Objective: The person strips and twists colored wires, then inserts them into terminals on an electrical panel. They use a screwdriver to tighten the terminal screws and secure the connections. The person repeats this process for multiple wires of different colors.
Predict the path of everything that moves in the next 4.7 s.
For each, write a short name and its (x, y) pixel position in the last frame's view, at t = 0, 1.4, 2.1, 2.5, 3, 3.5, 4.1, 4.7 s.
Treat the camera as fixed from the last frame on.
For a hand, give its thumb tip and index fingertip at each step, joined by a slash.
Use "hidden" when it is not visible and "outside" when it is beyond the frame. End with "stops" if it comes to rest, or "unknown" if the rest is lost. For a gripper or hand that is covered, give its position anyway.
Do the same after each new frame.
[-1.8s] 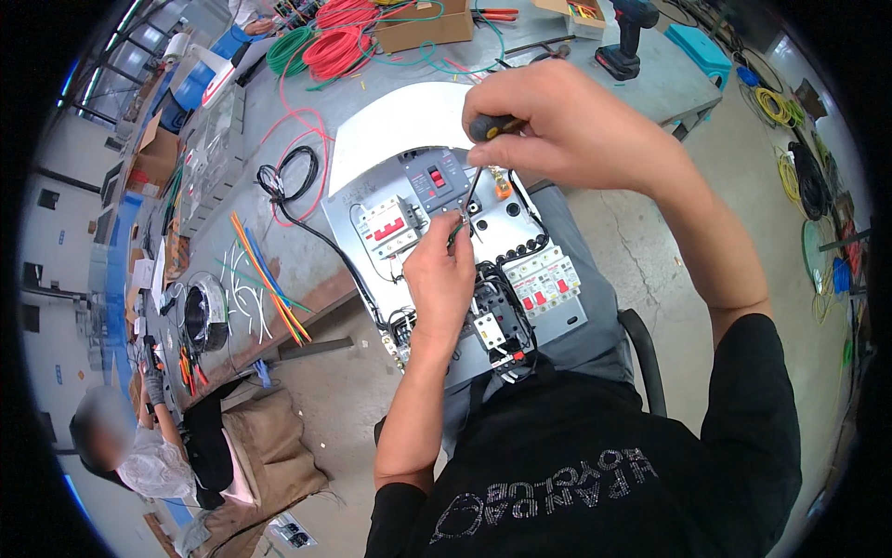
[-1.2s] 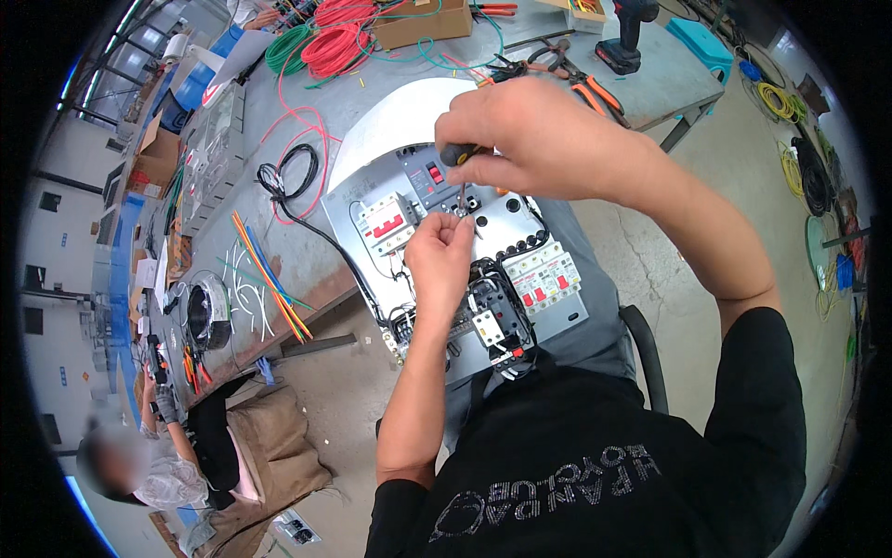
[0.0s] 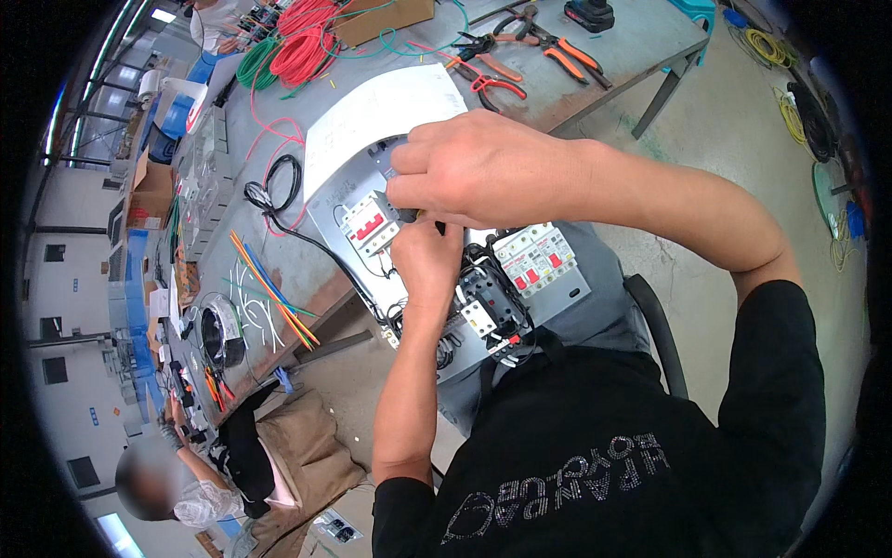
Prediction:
black and yellow T-handle screwdriver: (406, 213) (428, 200) (436, 209) (420, 194) (436, 161) (427, 178) (434, 176) (441, 173)
left hand: (451, 217)/(443, 225) (466, 235)/(457, 229) (477, 227)/(482, 217) (484, 230)/(483, 220) (447, 184)/(445, 180) (452, 174)/(453, 167) (458, 175)/(458, 168) (465, 182)/(460, 180)
right hand: (437, 205)/(430, 191) (448, 197)/(428, 184) (458, 205)/(439, 194) (437, 200)/(432, 180) (426, 188)/(408, 157) (449, 234)/(368, 213) (439, 233)/(368, 195) (412, 188)/(350, 171)

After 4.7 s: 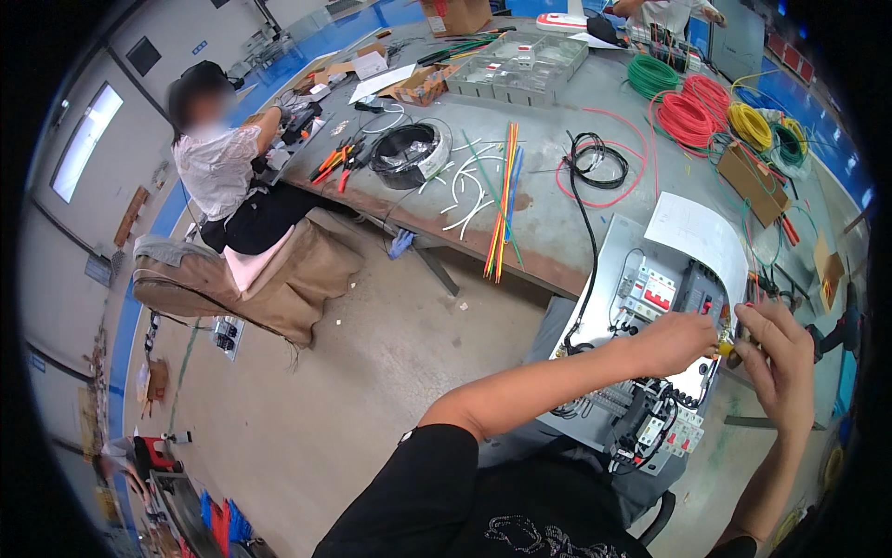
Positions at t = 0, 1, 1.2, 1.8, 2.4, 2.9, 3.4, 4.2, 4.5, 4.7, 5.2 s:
black and yellow T-handle screwdriver: (730, 346) (733, 346) (740, 354) (729, 353) (702, 319) (721, 324) (713, 318) (733, 347) (737, 348) (731, 343) (725, 340)
left hand: (709, 352)/(705, 346) (696, 352)/(702, 348) (697, 352)/(701, 348) (695, 351)/(703, 349) (682, 334)/(682, 327) (693, 336)/(696, 330) (690, 337)/(696, 335) (706, 354)/(706, 348) (707, 353)/(707, 348) (704, 348)/(706, 343) (707, 343)/(708, 338)
right hand: (744, 352)/(745, 306) (737, 357)/(752, 328) (747, 373)/(766, 339) (748, 385)/(737, 348) (723, 347)/(724, 319) (734, 359)/(744, 306) (727, 346)/(734, 337) (747, 349)/(756, 346) (756, 354)/(749, 322) (750, 363)/(750, 342) (743, 387)/(735, 341)

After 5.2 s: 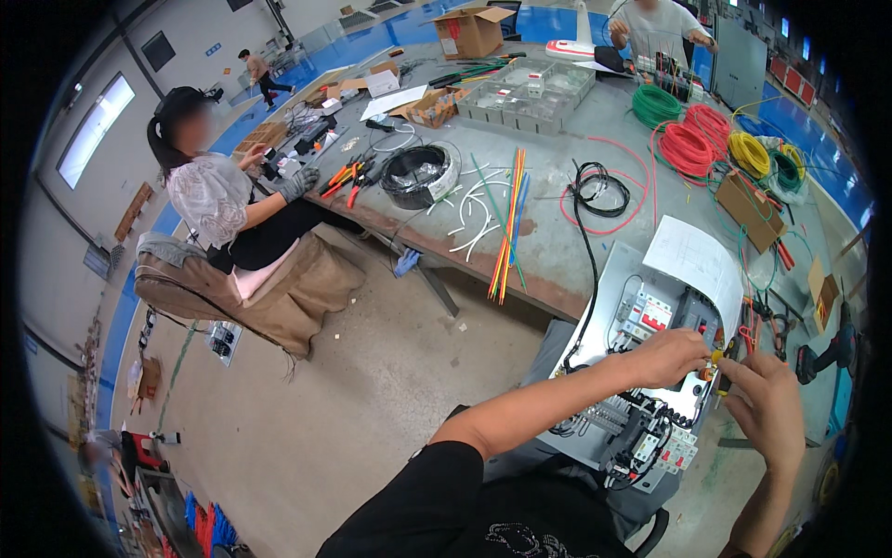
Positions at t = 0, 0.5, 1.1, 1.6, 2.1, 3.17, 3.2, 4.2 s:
black and yellow T-handle screwdriver: (718, 361) (718, 365) (726, 366) (709, 363) (697, 321) (724, 339) stops
left hand: (700, 365)/(701, 360) (700, 363)/(702, 357) (700, 374)/(699, 370) (690, 360)/(694, 356) (687, 358)/(682, 354) (656, 386)/(664, 379) (656, 386)/(664, 379) (660, 380)/(651, 374)
right hand: (735, 404)/(727, 361) (719, 405)/(731, 352) (722, 354)/(730, 321) (724, 363)/(737, 366) (719, 354)/(736, 347) (723, 360)/(732, 314) (726, 353)/(736, 313) (709, 359)/(718, 342)

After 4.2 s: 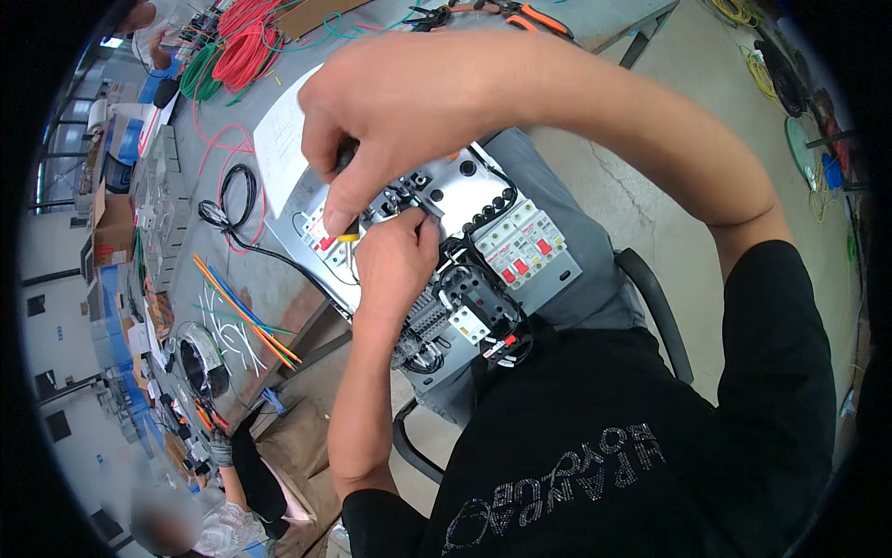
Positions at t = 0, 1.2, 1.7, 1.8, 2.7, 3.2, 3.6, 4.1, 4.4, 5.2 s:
black and yellow T-handle screwdriver: (346, 174) (376, 208) (367, 195) (382, 183) (346, 191) (353, 196) (350, 198) (338, 195) (347, 194) (336, 199)
left hand: (430, 221)/(422, 225) (434, 216)/(433, 226) (438, 214)/(437, 220) (437, 216)/(439, 222) (442, 225)/(438, 230) (430, 254)/(426, 239) (428, 239)/(430, 219) (434, 230)/(434, 218) stops
right hand: (347, 232)/(356, 175) (389, 232)/(353, 209) (335, 191)/(301, 161) (362, 197)/(314, 162) (349, 217)/(356, 179) (364, 222)/(374, 179) (361, 217)/(371, 177) (351, 212)/(365, 174) (356, 218)/(366, 179) (344, 222)/(354, 180)

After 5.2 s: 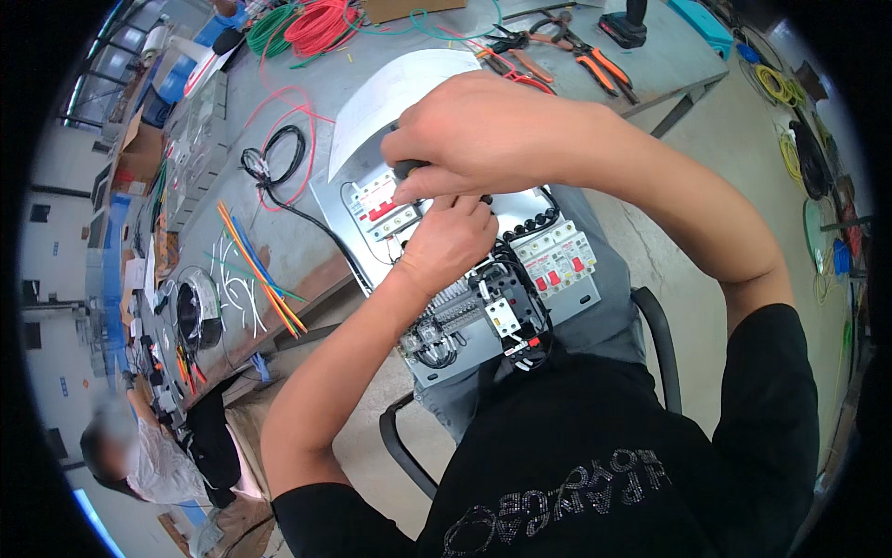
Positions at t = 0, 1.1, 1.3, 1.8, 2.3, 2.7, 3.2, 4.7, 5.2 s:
black and yellow T-handle screwdriver: (408, 170) (425, 190) (428, 179) (415, 180) (403, 182) (404, 186) (401, 179) hidden hidden
left hand: (478, 234)/(476, 228) (465, 243)/(485, 217) (469, 242)/(483, 224) (475, 231)/(468, 226) (480, 225)/(466, 226) (482, 221)/(457, 225) (480, 224)/(466, 211) (458, 229)/(455, 233) (461, 242)/(456, 242)
right hand: (412, 192)/(427, 159) (442, 232)/(397, 236) (416, 234)/(384, 228) (407, 226)/(393, 220) (403, 229)/(387, 234) (408, 230)/(390, 230) (390, 220)/(367, 196) (501, 225)/(511, 208) (502, 229)/(515, 217)

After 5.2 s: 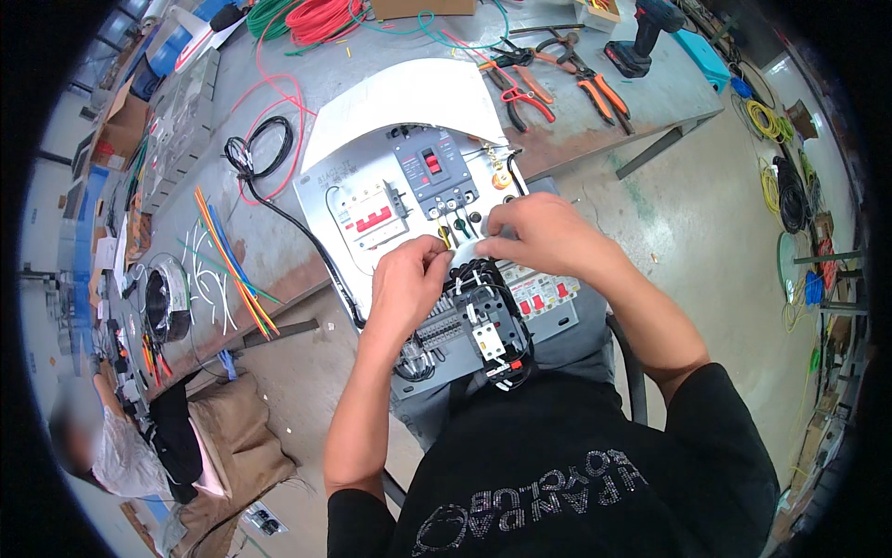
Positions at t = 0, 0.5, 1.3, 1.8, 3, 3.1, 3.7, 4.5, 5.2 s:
black and yellow T-handle screwdriver: hidden hidden (638, 175) hidden (653, 197) (634, 213) (647, 251) hidden hidden
loose red wire: (300, 103) (300, 103) (300, 103) (300, 103) (447, 44) (427, 62) (433, 43) (268, 135) (244, 263)
cordless drill: (643, 39) (643, 39) (643, 39) (643, 39) (643, 39) (643, 39) (643, 39) (661, 34) outside
left hand: (447, 256)/(442, 256) (459, 252)/(461, 234) (345, 277)/(343, 270) (310, 281)/(310, 277) (503, 190)/(532, 136) (503, 212)/(528, 169) (493, 245)/(501, 194) (387, 271)/(371, 251) (351, 391)/(336, 379)
right hand: (491, 248)/(504, 236) (512, 252)/(513, 242) (603, 174)/(595, 171) (555, 113)/(558, 95) (592, 187)/(589, 199) (589, 239)/(592, 235) (572, 286)/(574, 267) (671, 14)/(689, 4) unknown

